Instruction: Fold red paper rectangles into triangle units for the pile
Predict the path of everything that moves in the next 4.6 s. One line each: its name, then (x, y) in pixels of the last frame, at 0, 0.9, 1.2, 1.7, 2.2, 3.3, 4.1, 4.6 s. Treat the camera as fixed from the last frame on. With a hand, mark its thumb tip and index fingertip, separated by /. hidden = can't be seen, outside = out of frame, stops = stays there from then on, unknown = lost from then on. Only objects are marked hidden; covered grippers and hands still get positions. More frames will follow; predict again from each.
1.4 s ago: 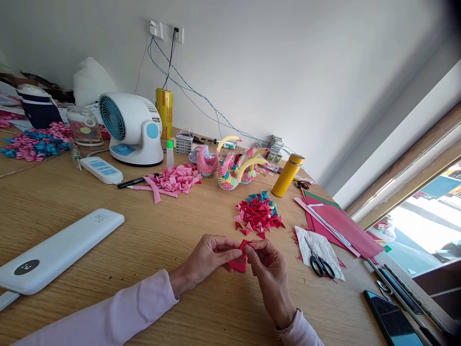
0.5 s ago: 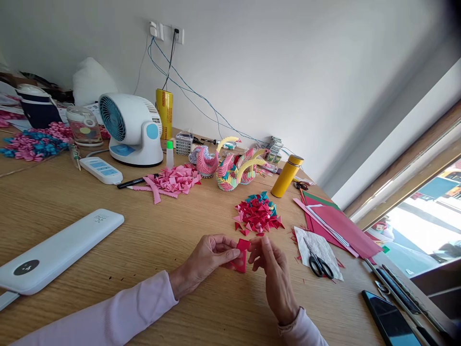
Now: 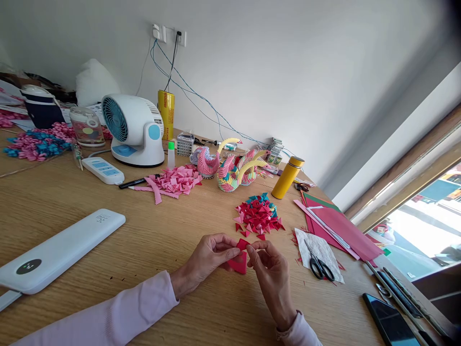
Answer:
small red paper piece: (243, 246) (243, 246) (242, 247) (241, 242) (239, 242) (244, 251) (246, 259) (243, 246)
left hand: (242, 250)/(241, 249) (242, 251)/(240, 251) (240, 245)/(240, 249) (240, 244)/(242, 243) (239, 244)/(241, 248) (243, 251)/(246, 252) (246, 258)/(247, 262) (242, 247)/(243, 250)
right hand: (249, 248)/(249, 250) (245, 251)/(250, 251) (245, 251)/(247, 254) (247, 248)/(248, 257) (251, 247)/(247, 250) (247, 250)/(244, 260) (247, 248)/(244, 261) (243, 251)/(244, 244)

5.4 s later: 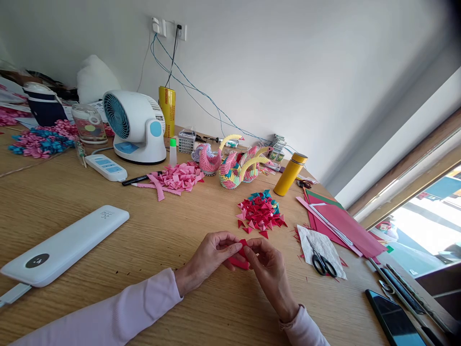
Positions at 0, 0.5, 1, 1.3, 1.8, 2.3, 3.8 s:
small red paper piece: (243, 246) (243, 251) (243, 255) (244, 256) (243, 256) (241, 256) (241, 250)

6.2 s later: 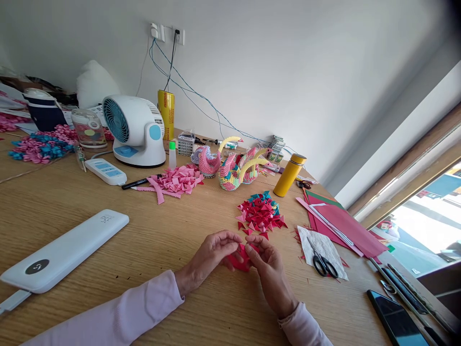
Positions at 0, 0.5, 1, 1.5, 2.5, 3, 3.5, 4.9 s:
left hand: (241, 242)/(243, 244) (242, 243)/(241, 246) (242, 244)/(243, 249) (243, 244)/(244, 252) (245, 246)/(244, 252) (241, 242)/(242, 250) (242, 242)/(242, 253) (243, 244)/(243, 248)
right hand: (247, 246)/(247, 241) (241, 251)/(243, 247) (244, 248)/(243, 249) (244, 248)/(242, 251) (248, 253)/(238, 248) (249, 254)/(240, 246) (246, 247)/(250, 234) (245, 248)/(250, 233)

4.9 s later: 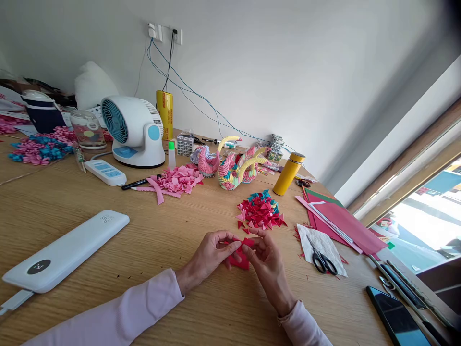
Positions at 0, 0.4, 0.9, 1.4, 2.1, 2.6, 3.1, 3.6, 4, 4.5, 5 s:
small red paper piece: (244, 245) (241, 245) (240, 248) (242, 248) (240, 247) (238, 242) (237, 237) (240, 243) stops
left hand: (243, 242)/(242, 246) (243, 245)/(244, 247) (243, 243)/(243, 249) (242, 242)/(241, 249) (242, 241)/(240, 247) (243, 243)/(238, 233) (241, 240)/(240, 248) (241, 246)/(239, 256) (243, 248)/(242, 258) (246, 251)/(241, 259) (248, 250)/(242, 255)
right hand: (244, 246)/(250, 231) (243, 247)/(243, 247) (243, 248)/(242, 251) (247, 245)/(250, 235) (251, 252)/(248, 241) (245, 246)/(246, 257) (247, 247)/(245, 244) (246, 258)/(236, 253) (246, 254)/(240, 256) (242, 251)/(244, 247) (246, 246)/(248, 235)

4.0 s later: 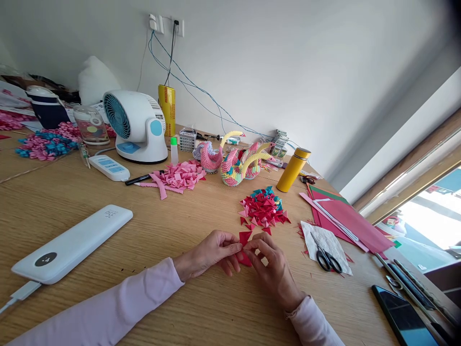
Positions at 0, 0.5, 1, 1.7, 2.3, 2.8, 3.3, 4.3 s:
left hand: (246, 245)/(245, 255) (249, 248)/(244, 256) (251, 247)/(245, 252) (247, 241)/(243, 242) (245, 245)/(243, 244) (247, 243)/(246, 249) (247, 245)/(244, 249) (245, 243)/(244, 246)
right hand: (249, 250)/(243, 253) (245, 248)/(247, 244) (249, 243)/(251, 231) (247, 240)/(245, 240) (246, 243)/(246, 246) (247, 246)/(253, 235) (250, 242)/(252, 235) (253, 241)/(252, 236)

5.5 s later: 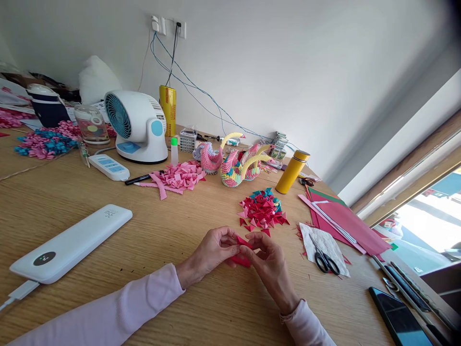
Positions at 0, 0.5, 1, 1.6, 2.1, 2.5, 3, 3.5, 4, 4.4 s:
left hand: (246, 247)/(242, 243) (245, 241)/(247, 242) (245, 240)/(243, 244) (247, 245)/(244, 246) (247, 247)/(251, 250) (245, 252)/(250, 251) (248, 250)/(255, 249) (251, 251)/(259, 255) (246, 248)/(256, 247) (247, 253)/(257, 258)
right hand: (242, 247)/(245, 241) (247, 242)/(241, 247) (246, 244)/(241, 252) (244, 244)/(240, 253) (246, 244)/(242, 252) (243, 246)/(240, 253) (243, 248)/(239, 249) (247, 249)/(238, 249) (245, 250)/(239, 255) (244, 252)/(241, 254)

